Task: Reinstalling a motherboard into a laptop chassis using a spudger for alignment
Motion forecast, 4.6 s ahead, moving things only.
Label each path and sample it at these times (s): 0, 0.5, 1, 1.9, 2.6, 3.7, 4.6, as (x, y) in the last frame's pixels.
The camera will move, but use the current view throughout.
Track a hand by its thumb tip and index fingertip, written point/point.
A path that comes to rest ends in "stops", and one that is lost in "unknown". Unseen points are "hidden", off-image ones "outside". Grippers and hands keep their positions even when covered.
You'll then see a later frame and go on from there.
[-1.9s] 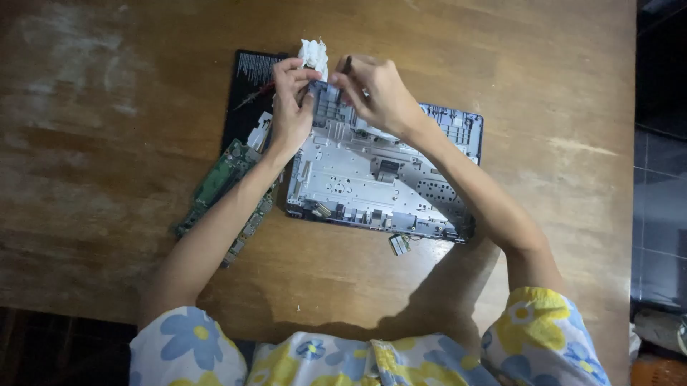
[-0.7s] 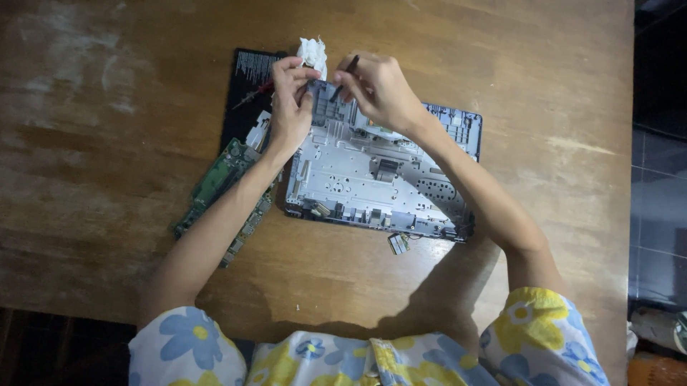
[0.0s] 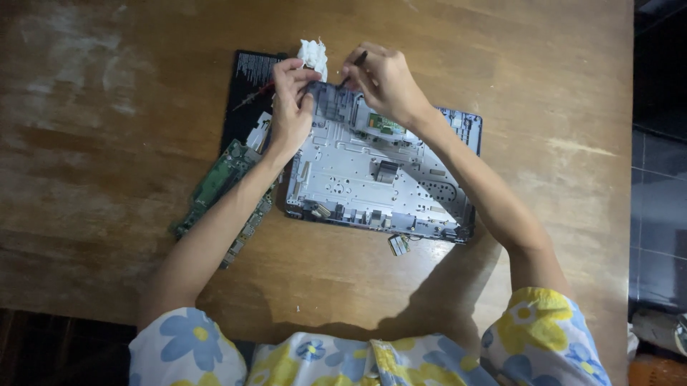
thin black spudger tool: (352, 71) (350, 74) (351, 71) (353, 76) (359, 79) (365, 87) (359, 94)
right hand: (350, 64)/(348, 77) (345, 67)/(345, 79) (348, 65)/(348, 77) (350, 74)/(349, 88) (350, 76)/(354, 90) (363, 80)/(359, 92) (353, 92)/(353, 101)

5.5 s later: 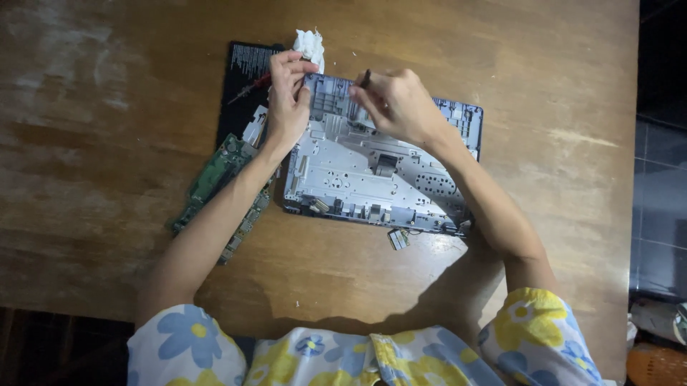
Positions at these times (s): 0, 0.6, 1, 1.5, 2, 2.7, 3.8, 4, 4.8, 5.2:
thin black spudger tool: (363, 87) (376, 74) (376, 72) (377, 76) (392, 73) (386, 88) (385, 89) (390, 95) (390, 112) (404, 95)
left hand: (305, 91)/(298, 55) (305, 91)/(299, 55) (306, 91)/(300, 56) (305, 91)/(301, 57) (304, 90)/(301, 56) (305, 90)/(302, 57) (307, 91)/(309, 63) (309, 90)/(310, 65) (309, 89)/(312, 67) (309, 90)/(314, 69)
right hand: (354, 91)/(356, 102) (379, 72)/(368, 79) (370, 71)/(367, 82) (377, 76)/(370, 86) (386, 70)/(395, 82) (377, 81)/(386, 96) (371, 92)/(377, 106) (388, 93)/(379, 99) (382, 114)/(374, 117) (403, 94)/(393, 98)

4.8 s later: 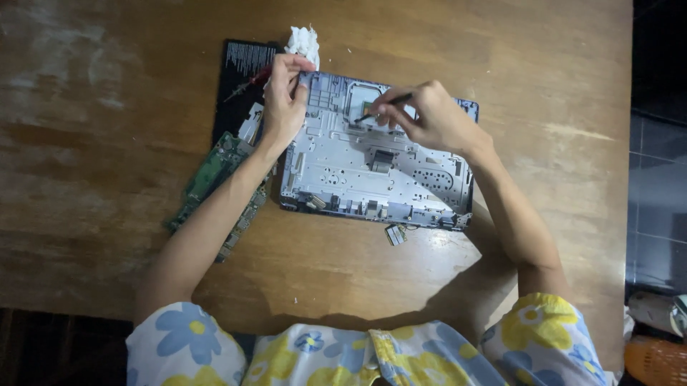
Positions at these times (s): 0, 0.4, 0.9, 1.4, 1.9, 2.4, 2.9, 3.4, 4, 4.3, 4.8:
thin black spudger tool: (384, 107) (398, 91) (405, 100) (412, 91) (436, 101) (450, 97) (454, 92) (455, 89) stops
left hand: (304, 86)/(306, 64) (304, 87)/(308, 66) (304, 87)/(312, 70) (306, 87)/(313, 72) (304, 87)/(315, 76) stops
right hand: (377, 110)/(368, 113) (397, 90)/(387, 94) (399, 98)/(394, 111) (417, 91)/(402, 101) (426, 105)/(413, 110) (441, 100)/(430, 100) (440, 92)/(435, 107) (452, 81)/(447, 96) stops

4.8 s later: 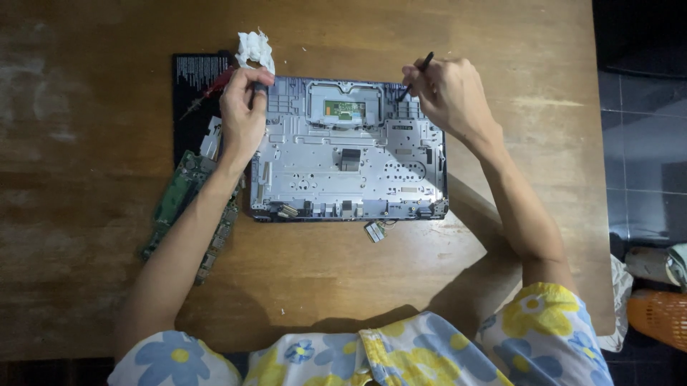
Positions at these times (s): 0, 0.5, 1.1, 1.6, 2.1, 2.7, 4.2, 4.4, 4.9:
right hand: (407, 69)/(408, 86) (412, 69)/(418, 91) (419, 56)/(418, 72) (423, 56)/(422, 73) (418, 63)/(418, 82) (400, 82)/(404, 91) (405, 77)/(405, 87) (408, 82)/(406, 92) (412, 82)/(423, 103)

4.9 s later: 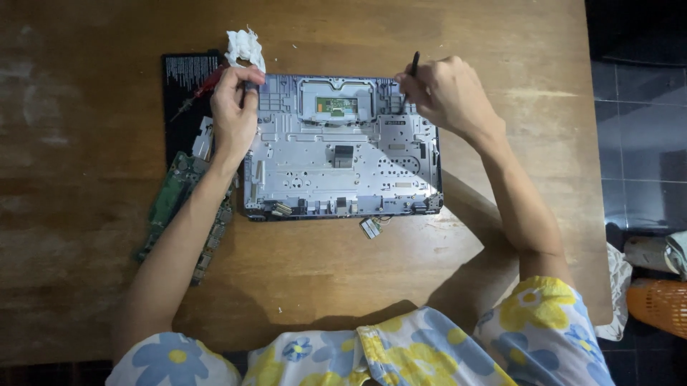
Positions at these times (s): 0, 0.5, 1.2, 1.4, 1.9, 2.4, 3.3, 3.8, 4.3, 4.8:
thin black spudger tool: (409, 80) (410, 82) (421, 73) (419, 75) (427, 60) (431, 62) (432, 63) (437, 64) (435, 72) (439, 65)
right hand: (404, 76)/(416, 98) (408, 81)/(403, 89) (420, 67)/(437, 93) (413, 72)/(412, 77) (420, 53)/(420, 68) (423, 57)/(426, 80) (426, 58)/(429, 71) (428, 58)/(435, 82) (429, 59)/(439, 84) (434, 56)/(442, 79)

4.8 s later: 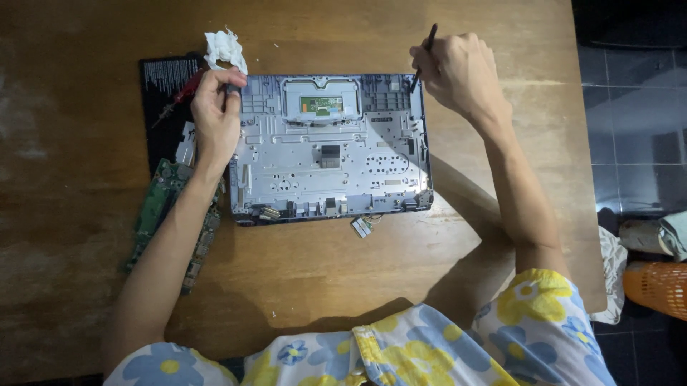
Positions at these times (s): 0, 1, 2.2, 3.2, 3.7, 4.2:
thin black spudger tool: (423, 58) (426, 55) (423, 66) (428, 81) (420, 77) (409, 82)
right hand: (417, 49)/(427, 72) (419, 54)/(444, 79) (420, 59)/(437, 85) (428, 73)/(435, 101) (411, 72)/(411, 90) (398, 81)/(400, 93)

